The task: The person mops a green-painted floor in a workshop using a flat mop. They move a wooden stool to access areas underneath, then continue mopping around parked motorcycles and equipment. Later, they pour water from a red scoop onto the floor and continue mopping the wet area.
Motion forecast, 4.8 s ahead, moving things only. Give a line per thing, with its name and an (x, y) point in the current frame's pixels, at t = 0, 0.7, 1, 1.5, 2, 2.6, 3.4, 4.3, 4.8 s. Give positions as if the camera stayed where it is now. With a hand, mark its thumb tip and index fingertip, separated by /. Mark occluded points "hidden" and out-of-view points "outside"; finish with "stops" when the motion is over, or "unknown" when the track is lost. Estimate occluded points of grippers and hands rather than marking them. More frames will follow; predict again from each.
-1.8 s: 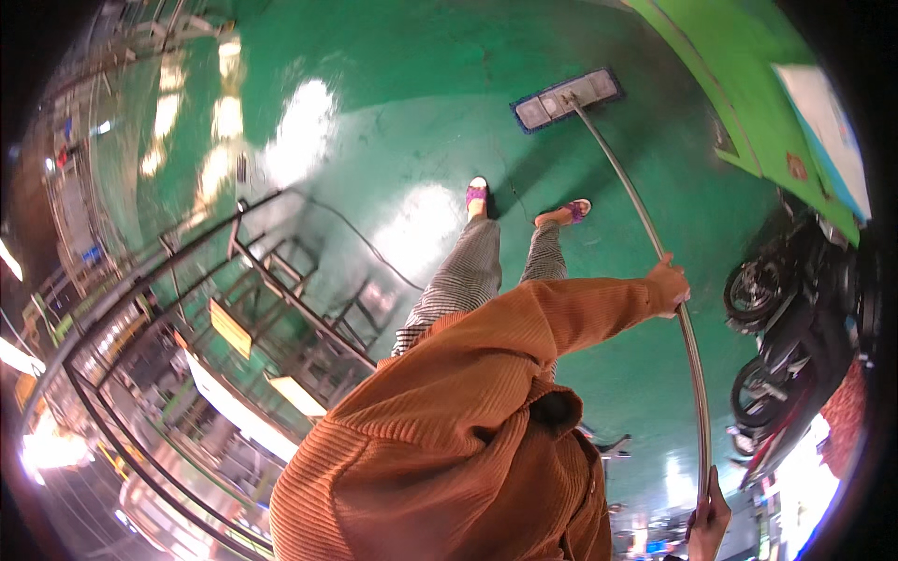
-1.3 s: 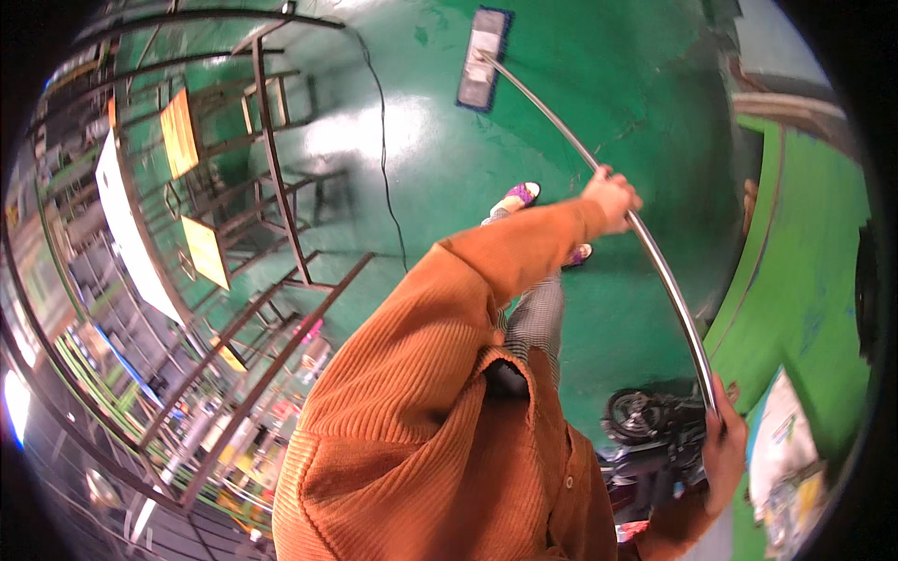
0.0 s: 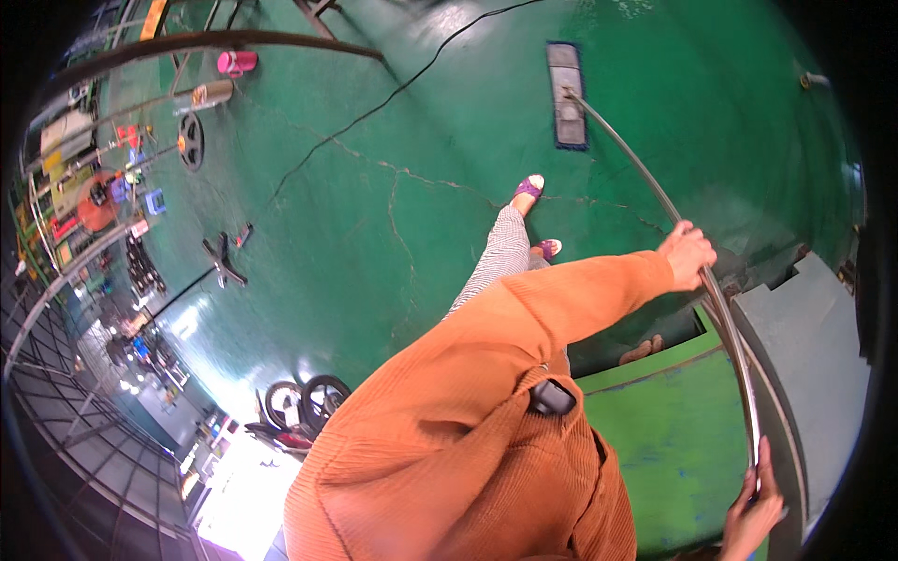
flat mop with metal handle: (659, 192) (484, 240) (637, 264) (680, 281) (451, 207) (466, 376) (415, 341) (404, 342) (398, 345)
left hand: (700, 279)/(701, 268) (487, 232)/(476, 221) (680, 302)/(674, 295) (712, 359)/(717, 354) (484, 253)/(491, 243) (441, 409)/(448, 408) (354, 338)/(371, 339) (351, 300)/(358, 305) (335, 290)/(334, 292)
right hand: (756, 474)/(767, 447) (603, 303)/(582, 282) (780, 421)/(779, 398) (725, 524)/(736, 511) (479, 412)/(492, 392) (385, 506)/(398, 499) (322, 359)/(342, 357) (293, 336)/(308, 334) (282, 319)/(293, 313)

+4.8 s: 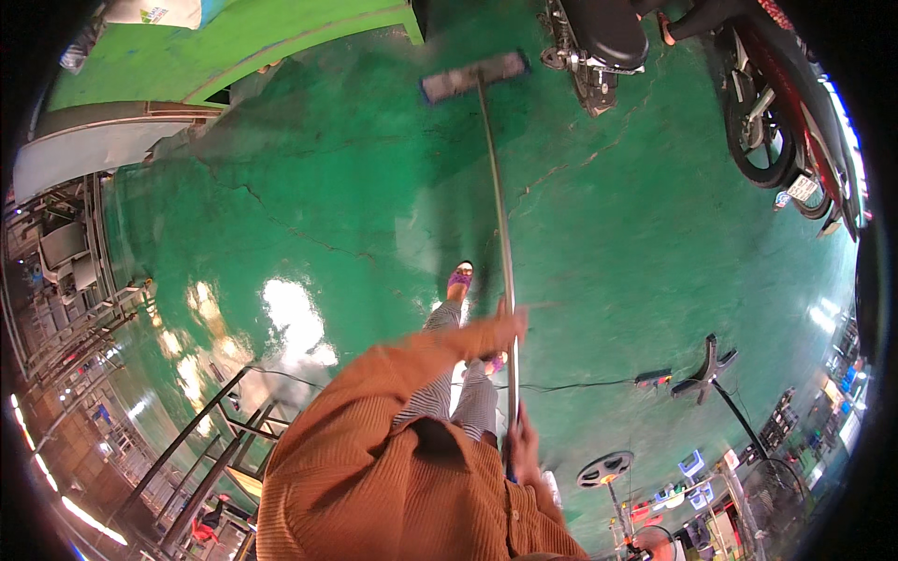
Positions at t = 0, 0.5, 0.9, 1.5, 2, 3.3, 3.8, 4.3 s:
flat mop with metal handle: (501, 217) (522, 263) (559, 414) (554, 397) (463, 336) (382, 439) (292, 441) (390, 417)
left hand: (508, 344)/(513, 341) (511, 363)/(517, 356) (544, 502)/(559, 497) (578, 390)/(576, 389) (507, 344)/(503, 338) (555, 472)/(555, 468) (540, 479)/(536, 472) (468, 501)/(466, 498)
right hand: (514, 427)/(522, 405) (515, 435)/(522, 416) outside/(560, 560) (660, 538)/(665, 517) (635, 398)/(624, 380) (443, 422)/(432, 410) (324, 422)/(316, 415) (509, 414)/(486, 409)

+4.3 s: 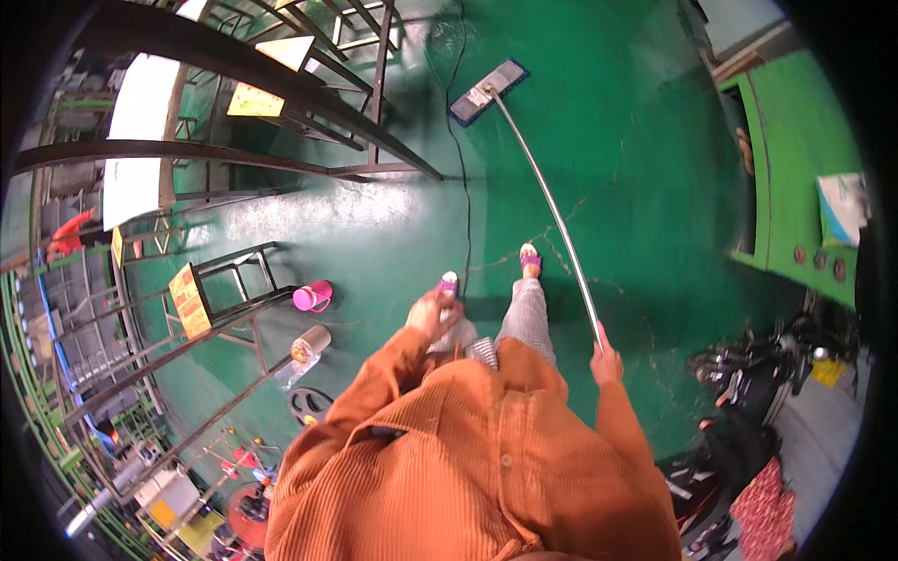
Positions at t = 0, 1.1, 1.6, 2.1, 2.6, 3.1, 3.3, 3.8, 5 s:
flat mop with metal handle: (550, 201) (553, 317) (449, 362) (313, 316) (246, 238) (253, 202) (259, 209) (245, 210) (241, 165)
metal stool with knotty wooden seat: (267, 87) (267, 87) (267, 87) (267, 87) (267, 87) (267, 87) (267, 87) (261, 75) (210, 98)
left hand: (455, 315)/(454, 309) outside outside (185, 485)/(174, 474) (124, 358)/(119, 324) (164, 161)/(174, 154) (211, 127)/(220, 123) (263, 82)/(271, 93) (250, 77)/(251, 69)
right hand: (598, 347)/(601, 324) (560, 360)/(567, 362) (503, 428)/(497, 424) (365, 375)/(364, 383) (270, 256)/(267, 263) (251, 253)/(249, 257) (235, 281)/(233, 288) (193, 258)/(195, 269) (197, 212)/(202, 216)

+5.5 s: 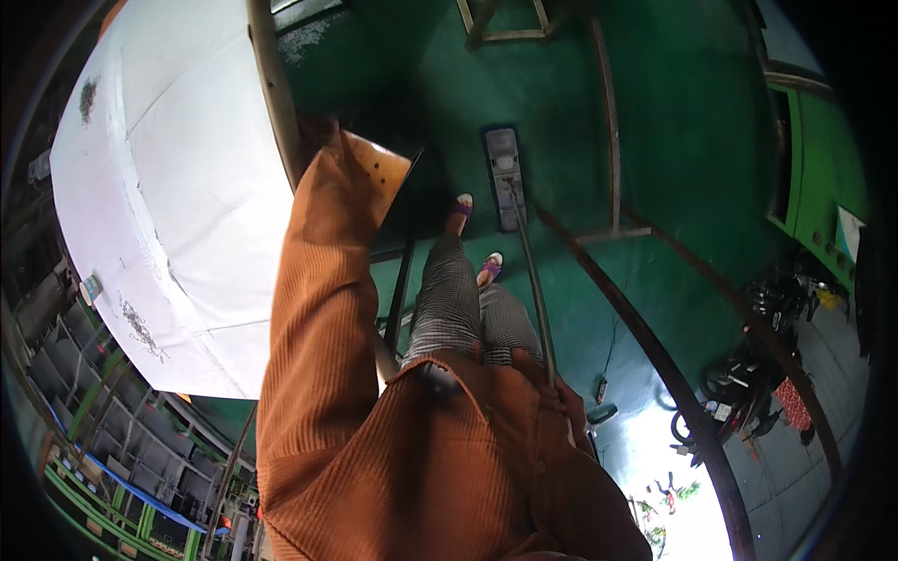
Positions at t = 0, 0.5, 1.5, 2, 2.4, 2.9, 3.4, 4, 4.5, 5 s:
flat mop with metal handle: (533, 278) (572, 186) (577, 105) (578, 29) (573, 37) (564, 155) (539, 169) (561, 228) (571, 311) (578, 329)
metal stool with knotty wooden seat: (376, 175) (346, 166) (346, 166) (346, 166) (346, 166) (346, 166) (346, 166) (346, 166) (346, 166) hidden
metal stool with orange-brown wooden seat: (505, 17) (505, 17) outside outside outside outside outside hidden hidden hidden
left hand: (345, 107)/(335, 115) (411, 95)/(374, 61) outside outside (511, 4)/outside (543, 260)/(572, 243) (538, 232)/(538, 229) (572, 283)/(584, 263) (611, 360)/(614, 352) (609, 356)/(610, 346)
right hand: (559, 377)/(553, 391) (601, 301)/(596, 319) (620, 200)/(602, 195) (608, 69)/(603, 73) (569, 90)/(587, 71) (575, 308)/(583, 286) (567, 317)/(574, 290) (602, 361)/(606, 335) (637, 426)/(637, 405) (647, 411)/(645, 397)

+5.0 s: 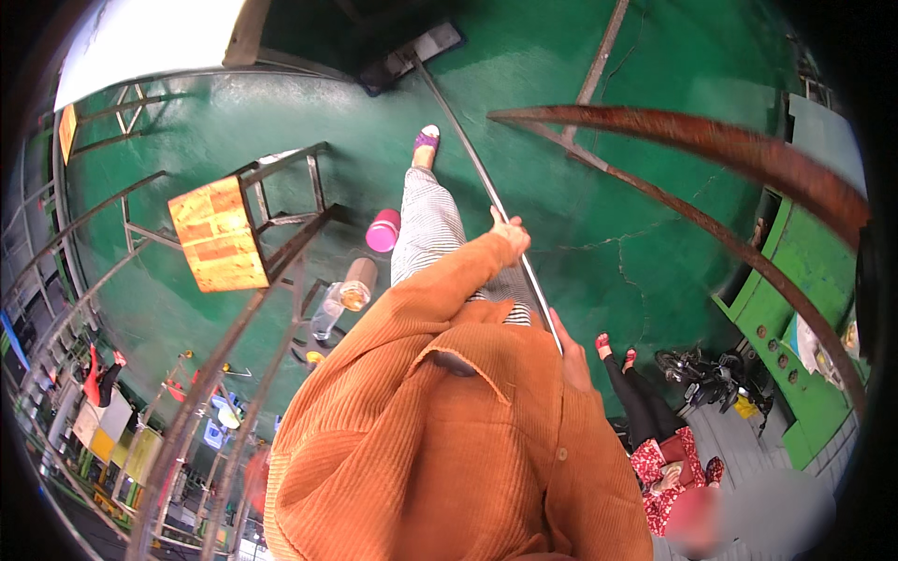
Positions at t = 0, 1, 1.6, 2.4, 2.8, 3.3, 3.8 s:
flat mop with metal handle: (485, 180) (525, 272) (573, 302) (586, 357) (617, 353) (673, 240) (679, 264)
left hand: (510, 259)/(517, 250) (541, 310)/(540, 299) (569, 340)/(572, 338) (584, 402)/(587, 398) (609, 386)/(612, 383) (557, 390)/(559, 382) (569, 353)/(567, 346)
right hand: (553, 343)/(557, 311) (587, 377)/(588, 359) (587, 408)/(592, 394) (607, 451)/(612, 438) (619, 442)/(626, 430) (681, 288)/(684, 275) (721, 319)/(720, 304)

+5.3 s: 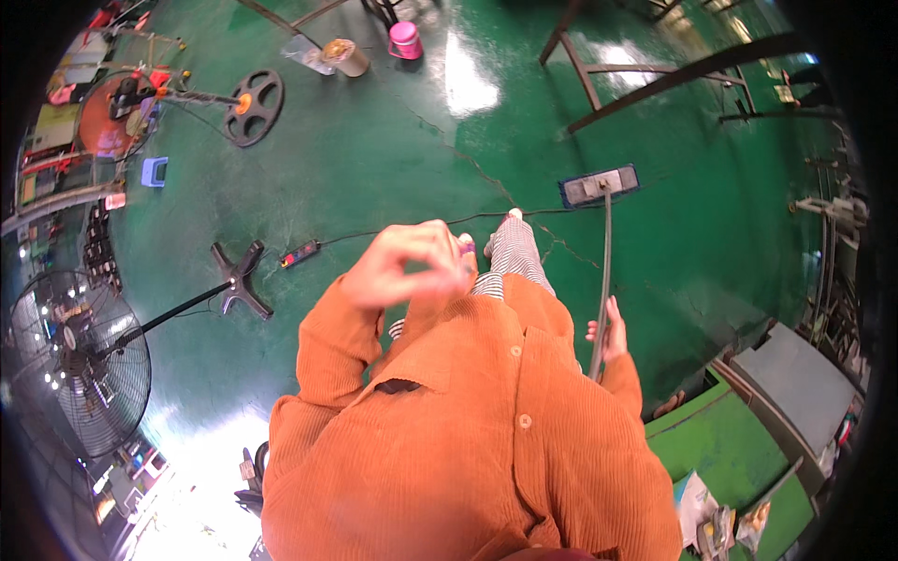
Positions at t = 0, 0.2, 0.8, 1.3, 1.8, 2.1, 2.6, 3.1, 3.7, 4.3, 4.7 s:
flat mop with metal handle: (608, 259) (607, 236) (584, 152) (513, 15) outside outside outside outside outside outside outside
left hand: (456, 282)/(450, 288) (242, 502)/(153, 552) unknown
right hand: (609, 304)/(613, 299) (606, 282)/(612, 285) (615, 203)/(606, 203) (539, 57)/(528, 55) outside outside outside outside outside outside outside

